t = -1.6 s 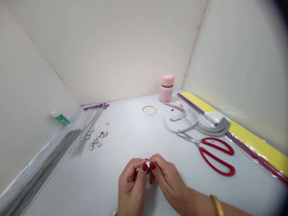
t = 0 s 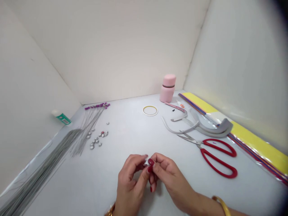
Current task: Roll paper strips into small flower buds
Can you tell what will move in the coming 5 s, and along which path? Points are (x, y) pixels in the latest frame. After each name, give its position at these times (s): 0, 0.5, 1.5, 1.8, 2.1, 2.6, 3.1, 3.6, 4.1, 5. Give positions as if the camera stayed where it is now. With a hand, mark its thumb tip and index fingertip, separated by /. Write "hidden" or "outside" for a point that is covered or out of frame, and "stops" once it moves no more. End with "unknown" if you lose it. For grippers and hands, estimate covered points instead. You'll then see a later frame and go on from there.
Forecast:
left hand: (145, 166)/(149, 157) (144, 166)/(152, 158) (144, 162)/(151, 156) (144, 164)/(150, 154) (146, 167)/(151, 160) (144, 166)/(151, 159) (145, 165)/(152, 161) (145, 167)/(151, 165) (146, 165)/(150, 159) (143, 166)/(149, 163)
right hand: (150, 159)/(152, 171) (151, 159)/(149, 172) (150, 162)/(149, 172) (151, 161)/(148, 169) (152, 161)/(149, 171) (151, 164)/(148, 170) (152, 165)/(150, 176) (151, 162)/(150, 177) (151, 162)/(148, 169) (151, 169)/(147, 173)

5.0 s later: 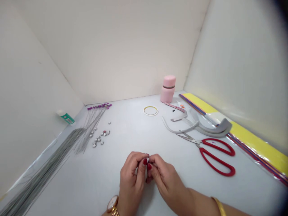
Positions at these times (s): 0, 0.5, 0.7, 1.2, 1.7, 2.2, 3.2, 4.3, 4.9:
small folded silver paper bud: (148, 160) (149, 160) (149, 164) (150, 168) (149, 168) (150, 165) (154, 171) (153, 183) (149, 165)
left hand: (143, 162)/(148, 159) (146, 165)/(151, 162) (147, 167)/(151, 164) (147, 167)/(150, 169) (147, 168)/(150, 171) (149, 171)/(152, 168) (150, 174)/(154, 172) (152, 184)/(153, 190) (148, 169)/(150, 173)
right hand: (150, 165)/(146, 169) (151, 163)/(148, 167) (152, 165)/(149, 172) (154, 170)/(150, 174) (154, 171)/(151, 180) (154, 167)/(149, 165) (159, 173)/(152, 177) (153, 181)/(159, 193) (151, 166)/(152, 171)

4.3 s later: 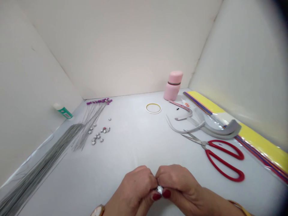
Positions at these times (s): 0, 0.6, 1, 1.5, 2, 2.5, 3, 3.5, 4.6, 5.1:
small folded silver paper bud: (160, 190) (154, 170) (153, 170) (154, 178) (156, 183) (154, 174) (152, 167) stops
left hand: (159, 192)/(160, 199) (153, 173)/(155, 178) (151, 174)/(153, 183) (153, 179)/(154, 186) (157, 188)/(154, 193) (151, 167)/(154, 188) (150, 166)/(153, 172) (147, 163)/(150, 175) (149, 167)/(155, 173) (151, 167)/(155, 179)
right hand: (161, 189)/(167, 203) (157, 170)/(157, 175) (157, 168)/(155, 176) (159, 177)/(157, 184) (160, 181)/(158, 185) (153, 164)/(156, 179) (153, 159)/(155, 174) (152, 164)/(153, 178) (152, 160)/(154, 175) (152, 161)/(152, 178)

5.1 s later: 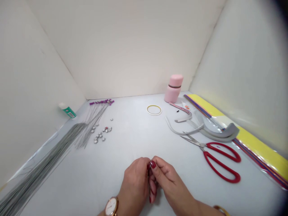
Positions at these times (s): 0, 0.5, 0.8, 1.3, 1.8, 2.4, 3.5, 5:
small folded silver paper bud: (150, 165) (150, 163) (151, 161) (151, 162) (150, 160) (113, 134) stops
bunch of silver paper strips: (184, 134) (184, 134) (184, 134) (184, 134) (184, 134) (184, 134) (174, 138) (184, 149)
left hand: (150, 166)/(154, 177) (146, 164)/(153, 166) (147, 166)/(151, 163) (148, 167)/(153, 172) (148, 163)/(155, 162) (134, 163)/(139, 170) (148, 157)/(149, 165) (137, 155)/(136, 167)
right hand: (151, 160)/(151, 176) (152, 159)/(153, 174) (153, 156)/(152, 170) (155, 162)/(156, 176) (151, 158)/(154, 171) (152, 157)/(148, 156) (172, 139)/(168, 139) (183, 128)/(187, 130)

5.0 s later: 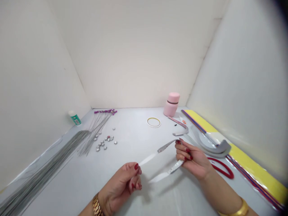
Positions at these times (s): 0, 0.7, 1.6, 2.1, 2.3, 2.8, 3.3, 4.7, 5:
bunch of silver paper strips: (181, 161) hidden (187, 141) stops
single silver paper strip: (155, 154) (137, 175) (132, 160) (149, 167) (150, 165) (150, 165) (153, 170) (148, 175) (146, 172)
left hand: (139, 164)/(137, 175) (130, 156)/(131, 155) (100, 145)/(103, 143) (143, 170)/(153, 169) (144, 171)/(153, 167) (144, 169)/(151, 166) (154, 174)/(158, 177) (143, 161)/(144, 167) (143, 163)/(145, 169)

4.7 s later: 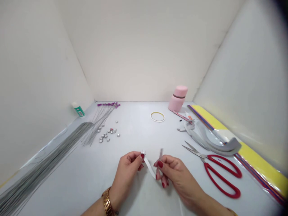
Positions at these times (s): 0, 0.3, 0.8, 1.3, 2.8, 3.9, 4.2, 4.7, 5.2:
single silver paper strip: (150, 169) (148, 165) (154, 165) (166, 167) (158, 157) (158, 155) (158, 155) (159, 158) (158, 156)
left hand: (145, 154)/(146, 161) (146, 157)/(147, 162) (154, 166)/(155, 174) (156, 179)/(159, 192) (152, 174)/(156, 179) (153, 172)/(158, 179) (158, 169)/(158, 175) (157, 167)/(156, 170) (156, 173)/(158, 171)
right hand: (157, 161)/(156, 167) (149, 172)/(151, 183) (152, 166)/(154, 164) (173, 143)/(175, 148) (156, 162)/(161, 173) (158, 160)/(160, 173) (159, 163)/(162, 174) (158, 164)/(159, 173) (158, 158)/(161, 171)

